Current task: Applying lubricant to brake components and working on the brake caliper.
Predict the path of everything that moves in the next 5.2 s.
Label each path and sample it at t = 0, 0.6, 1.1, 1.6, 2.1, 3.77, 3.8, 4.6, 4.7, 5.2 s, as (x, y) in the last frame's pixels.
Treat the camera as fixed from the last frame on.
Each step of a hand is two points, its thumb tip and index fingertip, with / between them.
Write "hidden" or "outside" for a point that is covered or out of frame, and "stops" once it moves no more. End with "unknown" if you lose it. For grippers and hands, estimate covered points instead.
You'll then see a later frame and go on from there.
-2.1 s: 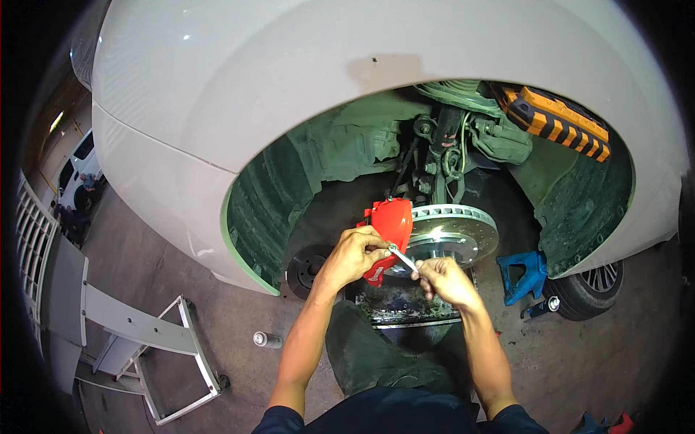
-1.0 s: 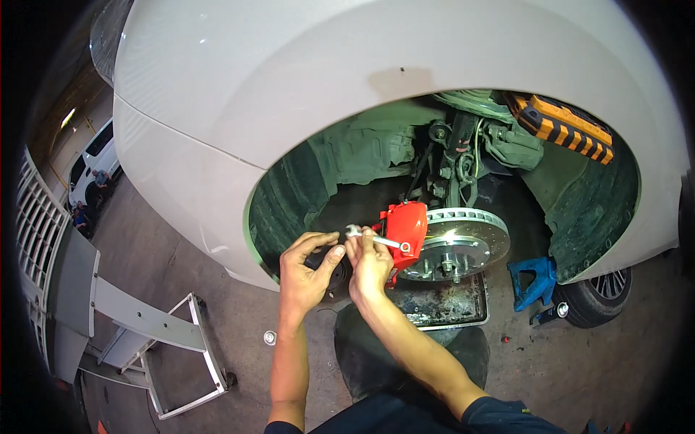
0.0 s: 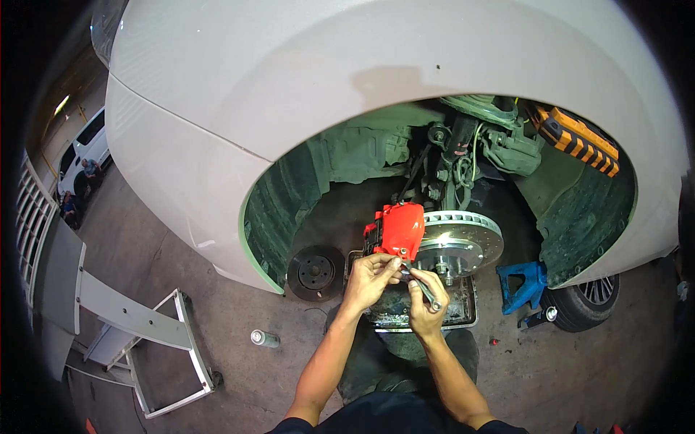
silver combination wrench: (421, 286) (430, 266) (427, 273) (398, 280) (407, 297) (370, 249) (369, 248) (423, 261) (424, 261) (421, 266)
left hand: (397, 259)/(400, 258) (402, 256)/(406, 258) (401, 254)/(404, 257) (378, 256)/(387, 259) (396, 291)/(398, 275) (334, 251)/(343, 246) (335, 254)/(343, 250) (404, 255)/(404, 243) stops
right hand: (415, 281)/(415, 270) (429, 266)/(425, 257) (423, 271)/(422, 265) (398, 279)/(396, 260) (386, 288)/(393, 284) (349, 239)/(335, 236) (344, 247)/(332, 244) (431, 261)/(425, 272) (433, 262)/(426, 269) (430, 266)/(423, 280)

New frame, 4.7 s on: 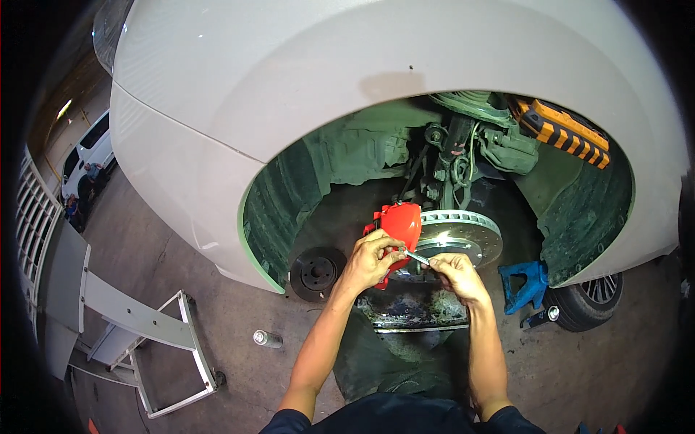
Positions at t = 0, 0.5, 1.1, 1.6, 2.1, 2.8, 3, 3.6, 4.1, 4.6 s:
silver combination wrench: (422, 260) (419, 265) (408, 271) (399, 271) (397, 274) (386, 191) (398, 193) (395, 197) (382, 199) (422, 198)
left hand: (402, 255)/(402, 244) (400, 256)/(400, 246) (397, 256)/(393, 238) (393, 256)/(378, 246) (400, 264)/(404, 262) (396, 199)/(388, 198) (399, 202)/(391, 191) (401, 200)/(388, 195) (381, 195)/(366, 195) (411, 192)/(407, 208)
right hand: (431, 261)/(424, 268) (428, 265)/(422, 279) (411, 274)/(407, 288) (397, 277)/(390, 287) (398, 275)/(387, 288) (456, 181)/(457, 188) (458, 183)/(460, 191) (460, 184)/(460, 193) (449, 178)/(452, 190) (426, 177)/(415, 186)

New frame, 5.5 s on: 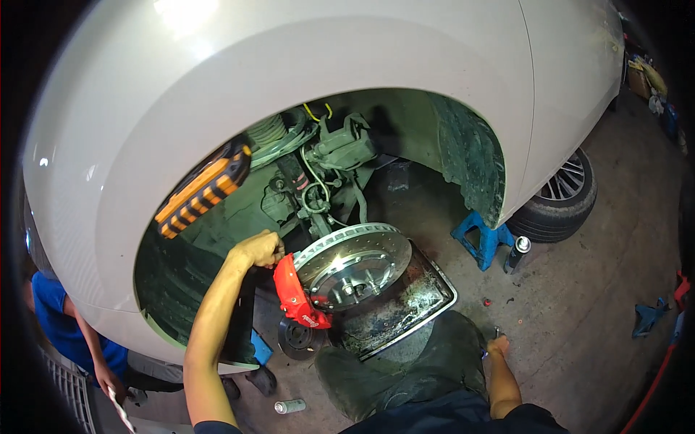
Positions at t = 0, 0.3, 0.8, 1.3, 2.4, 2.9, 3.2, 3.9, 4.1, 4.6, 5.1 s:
silver combination wrench: (497, 334) (508, 345) (513, 341) (513, 347) stops
blue spool of white thread seal tape: hidden (485, 355) (485, 355) (485, 355) (494, 343) (505, 319) (503, 316) (486, 323) (481, 320) (449, 326) (442, 338)
small metal bleeder screw: (281, 255) (282, 256) (279, 253) (275, 249) (269, 255) (268, 252) (267, 256) (340, 289) (363, 298) (423, 319) (439, 328)
left hand: (280, 257)/(276, 259) (280, 254)/(280, 255) (282, 253)/(279, 252) (276, 250)/(276, 247) (268, 256)/(275, 254) (271, 258)/(274, 257) (268, 253)/(266, 253) (257, 250)/(258, 242) (267, 256)/(267, 250) (415, 322)/(415, 314) (433, 338)/(434, 324)
right hand: (492, 340)/(498, 339) (503, 353)/(508, 351) (511, 348)/(512, 346) (512, 353)/(512, 353) (488, 346)/(491, 345) (511, 323)/(511, 319) (506, 322)/(508, 313) (478, 323)/(484, 325) (475, 324)/(478, 322) (453, 338)/(454, 327) (450, 337)/(448, 336)

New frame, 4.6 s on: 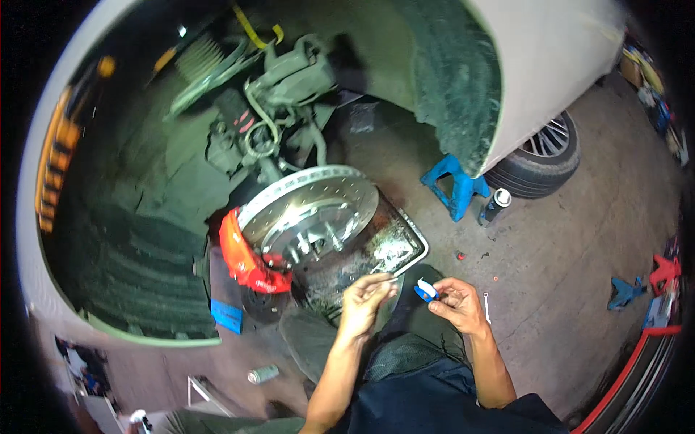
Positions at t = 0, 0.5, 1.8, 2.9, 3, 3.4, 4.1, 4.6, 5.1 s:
blue spool of white thread seal tape: (427, 291) (420, 305) (430, 292) (433, 306) (433, 306) (437, 305) (456, 309) (454, 302) (456, 303)
small metal bleeder screw: (395, 280) (413, 292) (404, 296) (415, 301) (415, 301) (409, 300) (411, 297) (419, 297) (419, 299)
left hand: (387, 285)/(387, 275) (408, 305)/(408, 287) (395, 298)/(397, 289) (410, 303)/(410, 297) (409, 304)/(411, 297) (402, 300)/(408, 295) (404, 302)/(411, 292) (416, 306)/(414, 289) (414, 309)/(403, 290)
right hand: (431, 304)/(432, 291) (427, 304)/(425, 302) (424, 308)/(433, 301) (431, 313)/(447, 308) (432, 313)/(448, 308) (436, 317)/(454, 312) (439, 310)/(440, 302) (434, 305)/(433, 302) (436, 305)/(436, 301)

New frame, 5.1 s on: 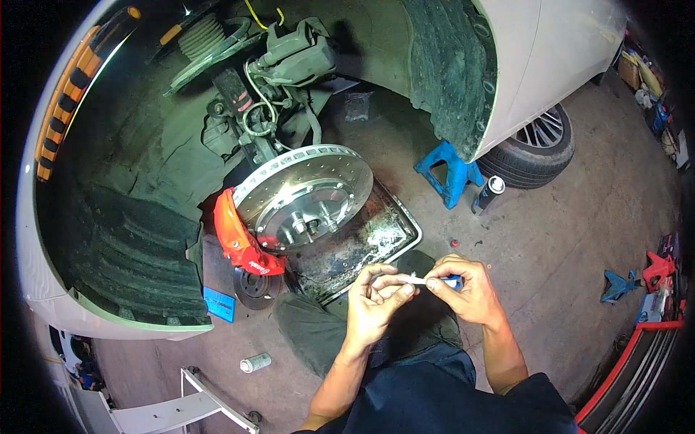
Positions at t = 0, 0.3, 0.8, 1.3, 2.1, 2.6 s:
small metal bleeder screw: (413, 278) (411, 278) (410, 281) (416, 284) (407, 286) (420, 290)
left hand: (408, 288)/(396, 269) (405, 288)/(398, 278) (403, 290)/(402, 274) (409, 289)/(412, 277) (405, 292)/(406, 282) (408, 295)/(419, 285)

